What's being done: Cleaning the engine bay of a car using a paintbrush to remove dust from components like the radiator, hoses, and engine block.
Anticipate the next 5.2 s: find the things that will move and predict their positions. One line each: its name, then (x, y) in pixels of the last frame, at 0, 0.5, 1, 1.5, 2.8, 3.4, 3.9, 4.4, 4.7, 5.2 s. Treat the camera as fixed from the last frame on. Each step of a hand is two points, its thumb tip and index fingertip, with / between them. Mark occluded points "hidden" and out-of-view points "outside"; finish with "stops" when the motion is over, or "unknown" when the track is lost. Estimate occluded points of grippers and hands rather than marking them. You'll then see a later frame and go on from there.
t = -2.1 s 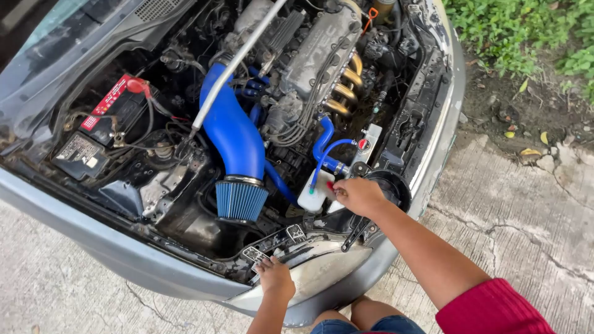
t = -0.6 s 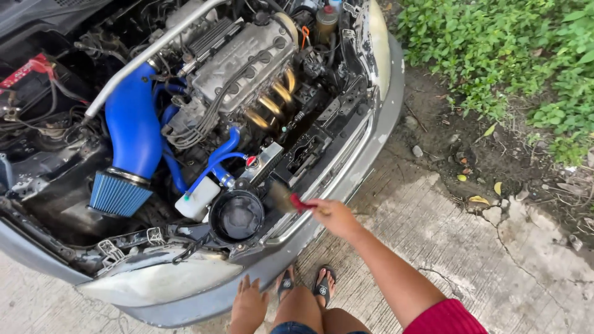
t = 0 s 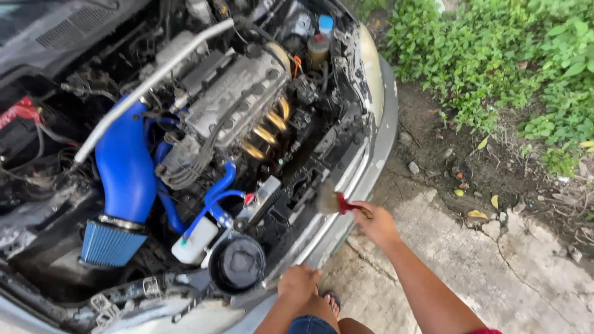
red-handled paintbrush: (341, 203) (341, 189) (328, 171) (321, 116) (259, 148) (256, 157) (245, 168) (254, 160) (246, 168) (252, 164)
left hand: (320, 270)/(311, 278) (304, 242)/(293, 235) (303, 218)/(284, 219) (308, 228)/(290, 235) (243, 224)/(241, 221) (222, 222)/(214, 226) (227, 211)/(218, 221) stops
right hand: (356, 212)/(351, 204) (357, 193)/(348, 189) (345, 169)/(335, 168) (335, 130)/(326, 125) (275, 158)/(267, 154) (269, 162)/(263, 162) (258, 172)/(252, 168) (261, 166)/(260, 163) (254, 173)/(251, 171) (259, 169)/(260, 166)

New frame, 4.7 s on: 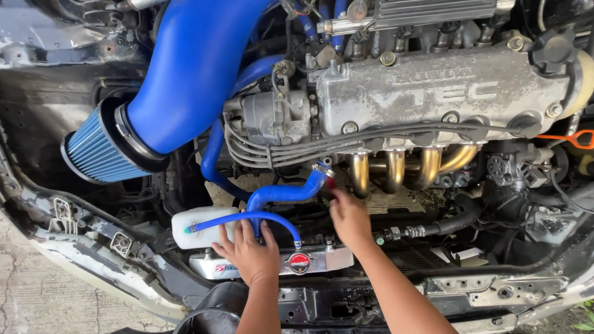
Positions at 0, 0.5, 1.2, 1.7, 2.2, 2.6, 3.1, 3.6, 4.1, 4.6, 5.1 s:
red-handled paintbrush: (330, 183) (341, 182) (329, 194) (317, 179) (329, 193) (318, 187) (331, 190) (320, 189) (325, 195) (336, 194) (343, 200)
left hand: (263, 225)/(248, 219) (265, 224)/(247, 219) (269, 224)/(248, 214) (270, 224)/(247, 214) (271, 224)/(250, 219) (271, 225)/(247, 213) (272, 224)/(248, 213) (272, 225)/(248, 213) (272, 224)/(248, 212) stops
right hand: (333, 203)/(332, 190) (342, 200)/(347, 189) (330, 206)/(326, 190) (321, 201)/(324, 189) (331, 213)/(327, 193) (321, 203)/(321, 194) (336, 205)/(328, 189) (321, 205)/(320, 193) (325, 202)/(322, 186) (346, 214)/(335, 212) (385, 222)/(369, 227)

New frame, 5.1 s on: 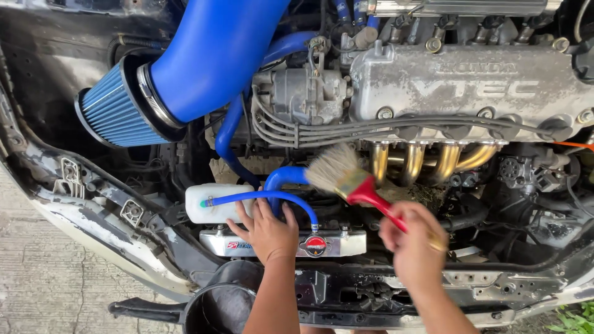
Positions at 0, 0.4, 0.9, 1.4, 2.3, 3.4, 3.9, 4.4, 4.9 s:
red-handled paintbrush: (364, 191) (319, 152) (317, 155) (309, 152) (307, 157) (363, 210) (330, 192) (347, 181) (330, 184)
left hand: (285, 206)/(262, 199) (285, 207)/(261, 194) (285, 207)/(261, 193) (285, 209)/(262, 194) (282, 212)/(259, 198) (277, 220)/(255, 201) stops
right hand: (405, 216)/(389, 220) (321, 159)/(326, 147) (334, 152)/(321, 151) (312, 148)/(316, 160) (342, 176)/(330, 172) (387, 229)/(379, 211) (346, 207)/(337, 195) (356, 194)/(354, 197) (337, 192)/(333, 189)

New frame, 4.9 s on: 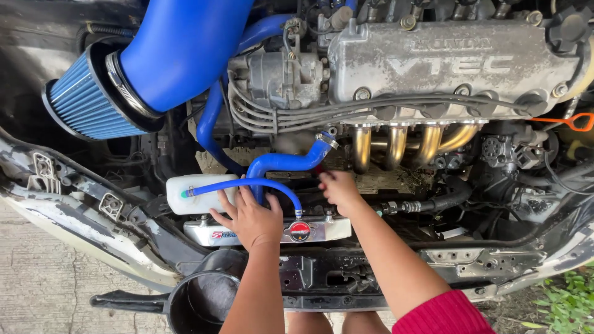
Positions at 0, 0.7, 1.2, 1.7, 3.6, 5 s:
red-handled paintbrush: (317, 167) (338, 160) (363, 202) (443, 282) (463, 260) (570, 160)
left hand: (267, 200)/(243, 182) (268, 201)/(243, 183) (259, 196)/(236, 183) (273, 216)/(250, 204) unknown
right hand: (324, 174)/(321, 172) (334, 168)/(330, 170) (375, 237)/(374, 219) outside/(459, 301) (492, 303)/(483, 269) (573, 201)/(562, 168)

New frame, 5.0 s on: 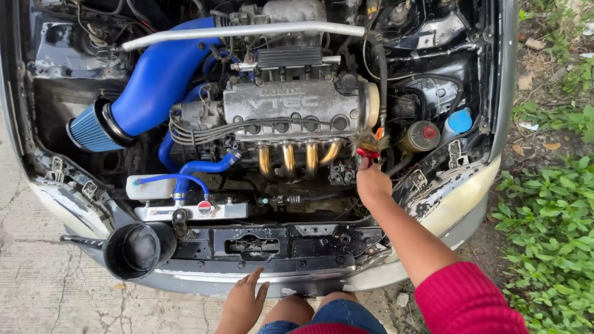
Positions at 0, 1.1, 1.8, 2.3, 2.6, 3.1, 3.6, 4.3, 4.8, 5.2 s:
red-handled paintbrush: (368, 154) (305, 193) (365, 214) (388, 172) (420, 159) (399, 172) (419, 175) (363, 248) (360, 270) (373, 270)
left hand: (267, 284)/(262, 269) (270, 288)/(264, 272) (282, 273)/(276, 256) (280, 286)/(273, 270) (283, 287)/(276, 271) (292, 284)/(284, 268) (292, 287)/(285, 271) (297, 299)/(292, 283) (294, 302)/(293, 286) (313, 299)/(311, 300)
right hand: (373, 180)/(369, 161) (331, 208)/(323, 194) (374, 221)/(373, 228) (397, 184)/(396, 176) (422, 172)/(420, 165) (402, 190)/(400, 178) (425, 195)/(422, 181) (369, 270)/(365, 255) (356, 295)/(358, 277) (374, 294)/(374, 277)

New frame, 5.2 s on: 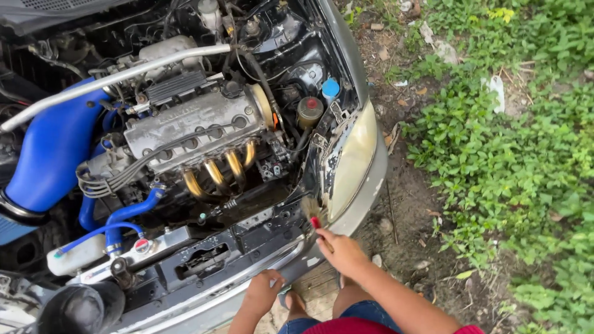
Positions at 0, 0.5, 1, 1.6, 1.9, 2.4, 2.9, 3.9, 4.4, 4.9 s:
red-handled paintbrush: (315, 222) (327, 203) (321, 173) (307, 190) (306, 196) (303, 192) (294, 202) (296, 197) (296, 167) (317, 109)
left hand: (283, 279)/(283, 282) (308, 275)/(305, 266) (274, 246)/(261, 231) (278, 244)/(249, 220) (273, 248)/(250, 216) (277, 250)/(253, 219) (274, 247)/(252, 216) (276, 246)/(252, 213) unknown
right hand: (322, 239)/(319, 228) (341, 221)/(333, 211) (329, 198)/(325, 184) (317, 222)/(311, 208) (315, 221)/(309, 204) (314, 221)/(307, 204) (309, 228)/(300, 214) (311, 218)/(301, 206) (311, 178)/(301, 172) (324, 112)/(321, 117)

